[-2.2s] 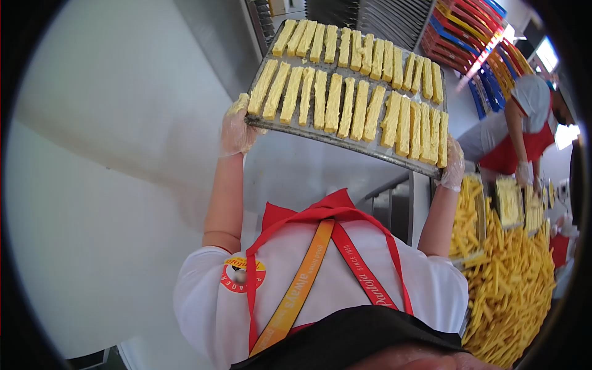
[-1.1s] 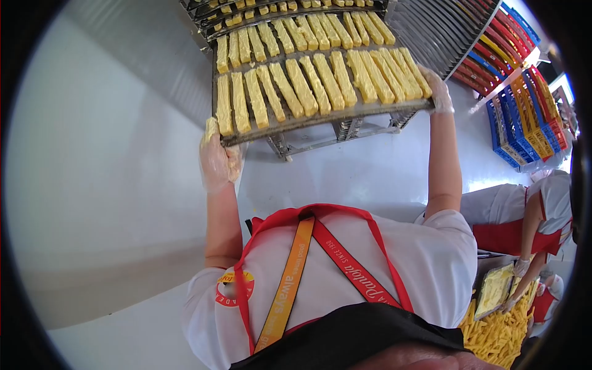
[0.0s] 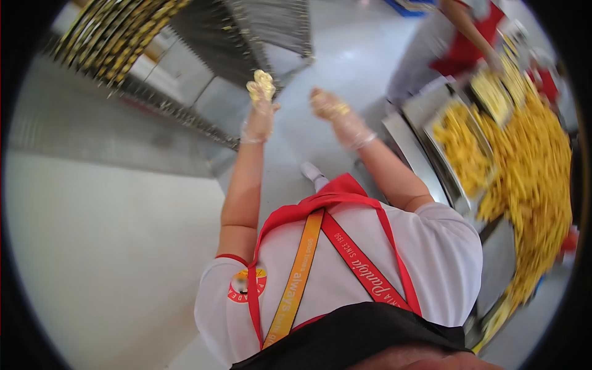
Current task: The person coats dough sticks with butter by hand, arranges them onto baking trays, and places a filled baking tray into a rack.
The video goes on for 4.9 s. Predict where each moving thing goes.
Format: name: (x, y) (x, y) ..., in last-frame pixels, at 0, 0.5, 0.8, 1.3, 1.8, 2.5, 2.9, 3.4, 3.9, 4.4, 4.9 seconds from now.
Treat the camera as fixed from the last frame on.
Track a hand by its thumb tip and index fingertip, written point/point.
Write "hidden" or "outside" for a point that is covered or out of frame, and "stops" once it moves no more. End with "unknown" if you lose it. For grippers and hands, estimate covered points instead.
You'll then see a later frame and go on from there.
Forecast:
left hand: (268, 90)/(272, 79) (481, 222)/(490, 202) (493, 280)/(502, 273) (510, 273)/(514, 261) (505, 241)/(510, 230) (505, 239)/(511, 230) (502, 236)/(507, 227) stops
right hand: (322, 99)/(316, 90) (483, 196)/(482, 193) (506, 257)/(503, 257) (509, 295)/(509, 291) (549, 227)/(557, 219) (547, 208)/(553, 198) (542, 228)/(550, 216) (533, 246)/(542, 236) (536, 217)/(545, 201) (532, 235)/(539, 227) (537, 241)/(539, 239)

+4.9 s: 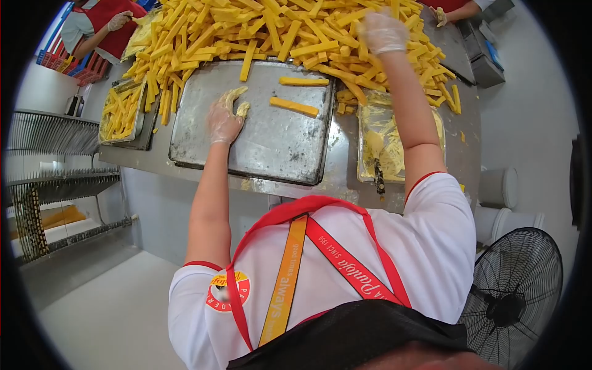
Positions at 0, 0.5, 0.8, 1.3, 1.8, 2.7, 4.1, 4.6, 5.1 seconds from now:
yellow dough stick: (293, 106) (293, 106) (293, 106) (293, 106) (304, 99) (313, 100) (387, 136) (388, 140) (384, 140)
dark-handled butter spatula: (378, 170) (378, 170) (378, 170) (378, 170) (378, 170) (421, 122) (429, 133) (432, 135) (426, 130)
left hand: (245, 106)/(236, 93) (244, 106)/(236, 94) (244, 105)/(237, 93) (248, 107)/(242, 88) (292, 101)/(295, 88) (294, 106)/(295, 96) (371, 130)/(377, 116) (379, 140)/(378, 133) (368, 140)/(367, 139)
right hand: (349, 30)/(359, 23) (300, 59)/(294, 52) (359, 31)/(358, 13) (410, 38)/(415, 15) (353, 110)/(348, 100) (407, 125)/(411, 121) (416, 129)/(417, 127) (418, 131)/(419, 128) (411, 127)/(411, 123)

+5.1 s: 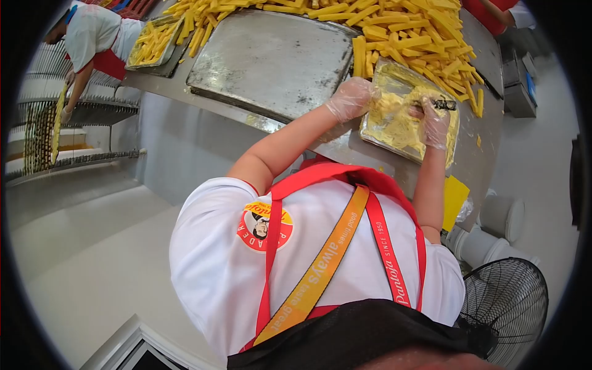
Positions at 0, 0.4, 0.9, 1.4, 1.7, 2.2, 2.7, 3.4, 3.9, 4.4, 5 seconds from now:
yellow dough stick: (391, 100) (233, 25) (224, 23) stops
yellow dough stick: hidden hidden hidden (357, 62) (350, 51) (402, 104) (402, 104) (402, 102) (335, 40) (230, 25) (233, 26)
dark-handled butter spatula: (437, 105) (432, 122) (399, 121) (438, 106) (429, 118) (460, 121) (451, 116) (446, 115) (448, 126) (435, 121) (426, 104)
left hand: (375, 98)/(375, 98) (227, 41)/(224, 40) (233, 34)/(221, 29) (362, 43)/(351, 32) (347, 33)/(341, 29) (389, 98)/(395, 89) (388, 98)/(397, 86) (386, 99)/(383, 92) (319, 53)/(313, 49) (225, 39)/(215, 35) (363, 42)/(356, 33)
right hand: (422, 99)/(424, 97) (422, 115)/(425, 114) (397, 121)/(403, 115) (427, 107)/(431, 107) (423, 116)/(427, 114) (447, 119)/(453, 118) (438, 111)/(441, 107) (434, 110)/(438, 109) (440, 120)/(443, 122) (423, 116)/(432, 115) (419, 105)/(423, 104)

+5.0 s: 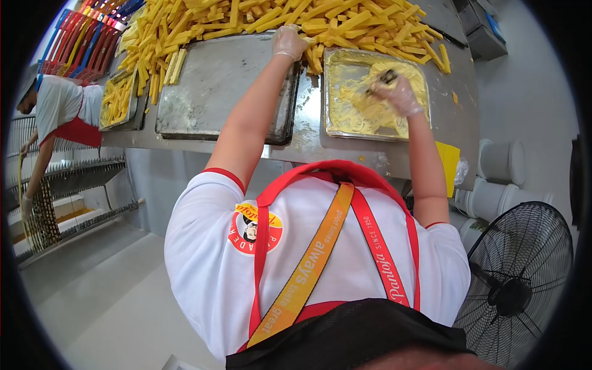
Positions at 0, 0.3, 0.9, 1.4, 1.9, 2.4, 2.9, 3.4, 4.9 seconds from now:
yellow dough stick: (308, 55) (299, 53) (343, 76) (341, 73) (345, 87) (344, 87) (342, 85) (338, 90) (186, 66)
dark-handled butter spatula: (384, 80) (391, 88) (432, 109) (412, 97) (392, 82) (395, 81) (390, 89) (401, 80) (380, 82)
left hand: (306, 39)/(296, 32) (295, 35)/(288, 28) (321, 75)/(320, 68) (320, 83)/(320, 74) (328, 86)/(332, 71) (328, 86)/(330, 72) (327, 87)/(321, 79) (320, 88)/(326, 81) (312, 31)/(309, 28)
right hand: (377, 83)/(382, 80) (386, 88)/(393, 82) (422, 100)/(424, 99) (400, 94)/(409, 90) (377, 81)/(382, 79) (383, 80)/(385, 78) (379, 87)/(380, 83) (386, 76)/(391, 77) (374, 82)/(382, 74)

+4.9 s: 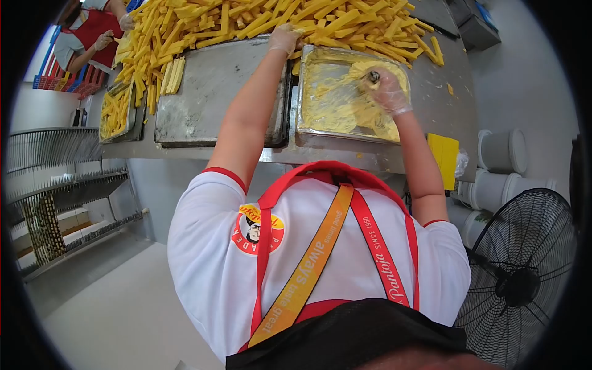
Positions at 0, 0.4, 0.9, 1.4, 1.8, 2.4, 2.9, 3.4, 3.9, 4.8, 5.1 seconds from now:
yellow dough stick: (303, 28) (298, 37) (343, 72) (356, 72) (349, 66) (332, 77) (332, 80) (332, 78) (328, 78) (187, 71) (187, 73)
dark-handled butter spatula: (372, 79) (420, 79) (396, 80) (392, 80) (397, 88) (383, 66) (380, 67) (379, 71) (377, 62) (366, 72) (357, 81)
left hand: (302, 33)/(299, 30) (284, 48)/(284, 40) (310, 77)/(312, 67) (352, 68)/(353, 62) (344, 64)/(348, 49) (314, 80)/(318, 64) (316, 81)/(318, 62) (318, 81)/(317, 73) (318, 88)/(319, 79) (189, 83)/(178, 82) (295, 47)/(287, 35)
right hand: (366, 79)/(373, 70) (404, 73)/(408, 71) (385, 77)/(390, 75) (383, 78)/(388, 79) (389, 84)/(395, 85) (366, 64)/(364, 63) (367, 65)/(371, 65) (369, 70)/(372, 65) (362, 62)/(364, 61) (356, 76)/(359, 75) (351, 84)/(357, 79)

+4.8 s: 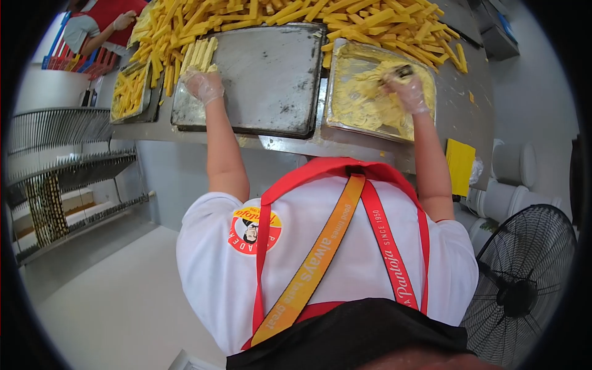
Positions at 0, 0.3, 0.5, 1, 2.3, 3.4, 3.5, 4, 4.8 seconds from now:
yellow dough stick: hidden hidden (365, 40) (385, 79) (379, 81) (219, 53) stops
yellow dough stick: hidden hidden hidden hidden hidden hidden hidden (356, 22) (375, 77)
dark-handled butter spatula: (398, 73) (389, 81) (424, 67) (424, 92) (426, 80) (430, 80) (416, 79) (405, 89) (430, 75)
left hand: (211, 66)/(199, 64) (330, 39)/(322, 26) (357, 40)/(352, 29) (369, 80)/(370, 70) (361, 85)/(357, 79) (263, 48)/(255, 39) (309, 38)/(304, 28) (359, 25)/(352, 14) (361, 83)/(367, 64)
right hand: (388, 75)/(391, 75) (383, 83)/(389, 78) (406, 72)/(412, 71) (416, 97)/(418, 87) (414, 77)/(418, 73) (409, 79)/(412, 79) (403, 80)/(408, 78) (399, 89)/(403, 80) (418, 74)/(418, 68)

